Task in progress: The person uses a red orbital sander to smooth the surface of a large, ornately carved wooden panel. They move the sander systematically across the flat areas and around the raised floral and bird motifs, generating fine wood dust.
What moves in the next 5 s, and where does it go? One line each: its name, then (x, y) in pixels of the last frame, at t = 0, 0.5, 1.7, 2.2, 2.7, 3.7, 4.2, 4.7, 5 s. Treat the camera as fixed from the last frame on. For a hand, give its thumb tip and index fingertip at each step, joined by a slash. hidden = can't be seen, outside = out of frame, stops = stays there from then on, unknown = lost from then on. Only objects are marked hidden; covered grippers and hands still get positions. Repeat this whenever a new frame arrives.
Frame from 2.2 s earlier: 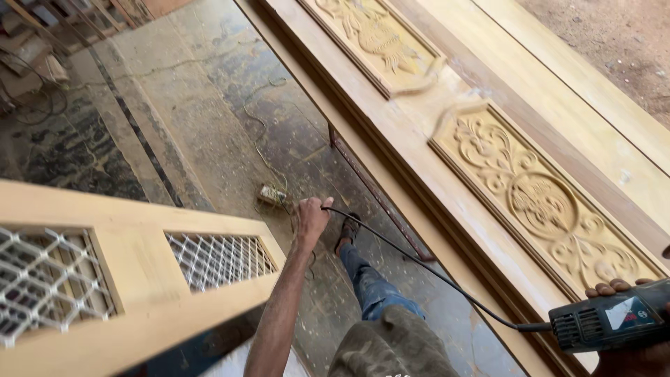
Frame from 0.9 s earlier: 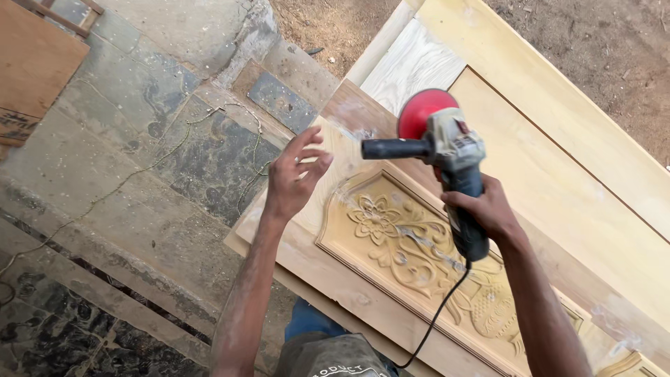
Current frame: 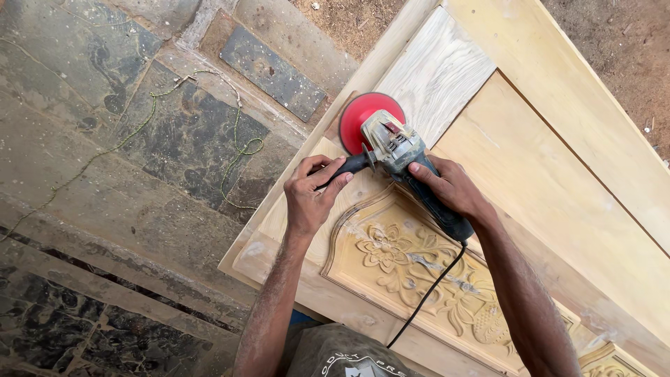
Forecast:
corded sander with red disc: (402, 153) (413, 161) (443, 184) (467, 199) (487, 208) (522, 237) (516, 226) (518, 236) (535, 248)
left hand: (349, 176)/(342, 157) (362, 182)/(353, 163) (396, 200)/(389, 182) (424, 211)/(419, 193) (446, 220)/(442, 202) (488, 246)/(485, 228) (483, 240)/(483, 221) (487, 251)/(483, 233) (506, 261)/(502, 244)
right hand: (413, 165)/(412, 169) (424, 173)/(423, 177) (453, 197)/(449, 199) (475, 213)/(469, 216) (493, 224)/(483, 231) (526, 252)/(512, 261) (519, 240)/(502, 243) (520, 250)/(506, 253) (536, 262)/(521, 267)

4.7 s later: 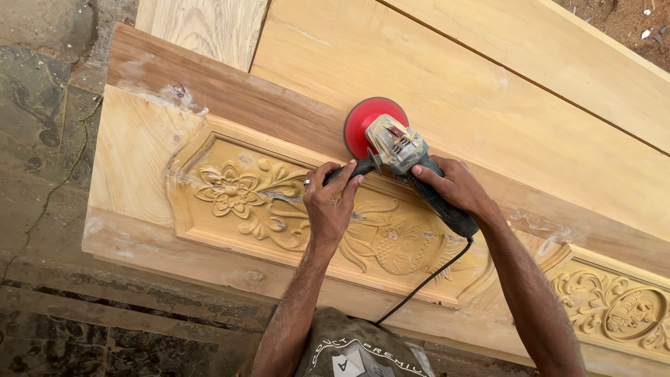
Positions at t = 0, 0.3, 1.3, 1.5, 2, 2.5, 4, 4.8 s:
corded sander with red disc: (405, 154) (438, 161) (530, 195) (543, 196) (480, 164) (473, 174) (541, 196) (599, 226)
left hand: (363, 181)/(354, 164) (398, 185)/(389, 168) (498, 214)/(493, 197) (507, 213)/(502, 195) (439, 193)/(430, 177) (436, 203)/(426, 188) (505, 219)/(496, 204) (568, 251)/(562, 236)
right hand: (416, 169)/(423, 178) (446, 176)/(450, 189) (535, 209)/(527, 220) (545, 211)/(536, 221) (490, 181)/(487, 188) (483, 189)/(486, 194) (545, 208)/(538, 212) (603, 241)/(590, 243)

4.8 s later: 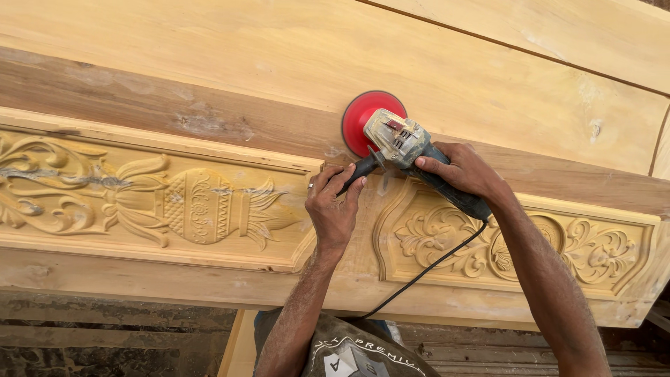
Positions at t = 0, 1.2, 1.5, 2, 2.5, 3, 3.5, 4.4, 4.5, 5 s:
corded sander with red disc: (406, 146) (517, 167) (484, 145) (522, 160) (565, 174) (618, 197) (666, 204) outside outside outside
left hand: (364, 182)/(353, 166) (472, 198)/(464, 182) (447, 191)/(434, 178) (487, 206)/(473, 195) (530, 212)/(518, 199) (589, 230)/(580, 218) (641, 234)/(632, 222) outside outside outside
right hand: (419, 161)/(430, 170) (525, 179)/(521, 181) (498, 165)/(499, 171) (538, 178)/(536, 177) (577, 189)/(570, 189) (625, 212)/(609, 210) (667, 219)/(649, 221) outside outside (661, 345)/(666, 342)

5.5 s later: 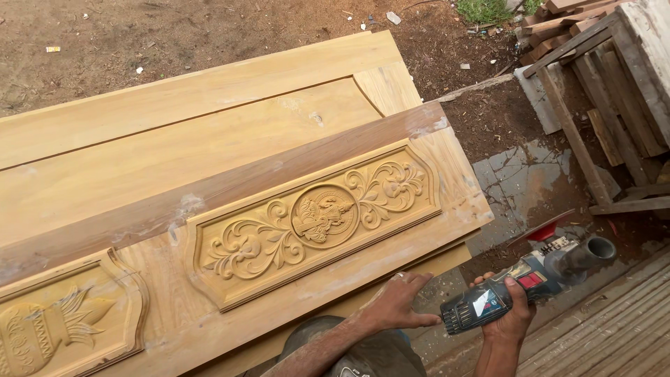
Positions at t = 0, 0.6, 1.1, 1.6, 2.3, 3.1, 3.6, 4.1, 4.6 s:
corded sander with red disc: (532, 278) (573, 196) (517, 162) (461, 149) (414, 178) (411, 184) (431, 179) (431, 209) (424, 280)
left hand: (436, 323)/(428, 274) (544, 270)/(520, 248) (534, 249)/(508, 242) (457, 232)/(435, 235) (415, 212)/(401, 211) (413, 218)/(399, 217) (426, 207)/(412, 205) (433, 235)/(418, 228) (480, 347)/(438, 337)
right hand: (508, 281)/(506, 268) (561, 214)/(548, 199) (516, 188)/(508, 181) (471, 175)/(467, 165) (437, 187)/(420, 179) (434, 192)/(416, 183) (444, 194)/(438, 185) (429, 225)/(417, 209) (420, 282)/(412, 282)

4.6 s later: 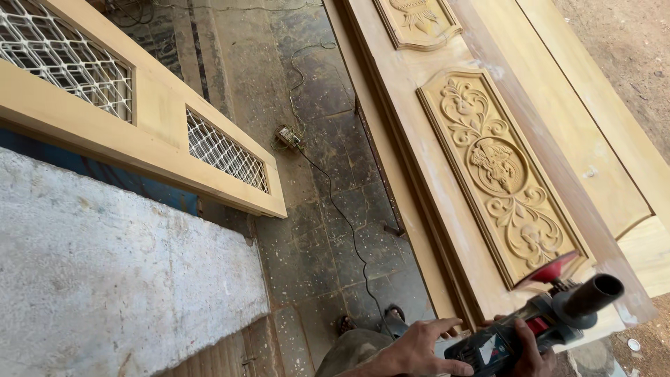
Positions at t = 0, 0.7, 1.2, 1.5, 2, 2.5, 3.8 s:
corded sander with red disc: (536, 325) (402, 136) (415, 43) (465, 36) (461, 41) (472, 28) (462, 24)
left hand: (465, 368)/(454, 326) (382, 186)/(376, 171) (372, 81)/(373, 63) (402, 64)/(417, 55) outside outside outside
right hand: (519, 324)/(509, 318) (385, 143)/(389, 146) (410, 45)/(413, 56) (453, 25)/(453, 42) (433, 33)/(443, 46) (457, 39)/(448, 59) (453, 30)/(442, 56)

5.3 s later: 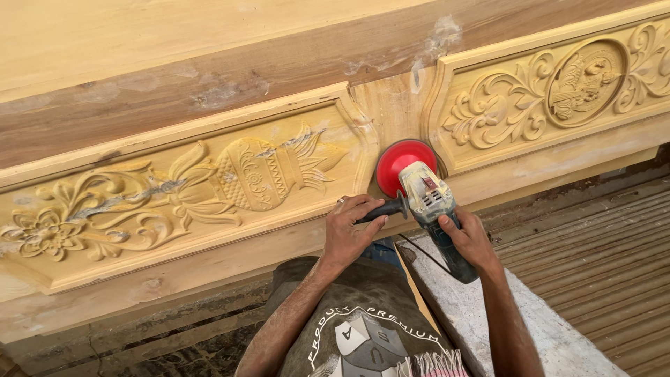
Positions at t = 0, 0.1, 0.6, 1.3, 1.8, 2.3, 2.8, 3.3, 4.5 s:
corded sander with red disc: (430, 201) (442, 207) (464, 193) (483, 203) (486, 201) (376, 247) (250, 308) (104, 346) (42, 320)
left hand: (385, 220)/(379, 203) (397, 226)/(393, 207) (427, 215)/(417, 199) (453, 230)/(440, 217) (447, 236)/(437, 221) (337, 297)/(322, 285) (209, 367)/(190, 355) outside (17, 362)/outside
right hand: (441, 216)/(438, 211) (452, 222)/(447, 219) (472, 206)/(466, 200) (490, 215)/(486, 203) (479, 225)/(479, 200) (391, 259)/(398, 238) (282, 313)/(289, 285) (122, 357)/(146, 319) (45, 338)/(99, 308)

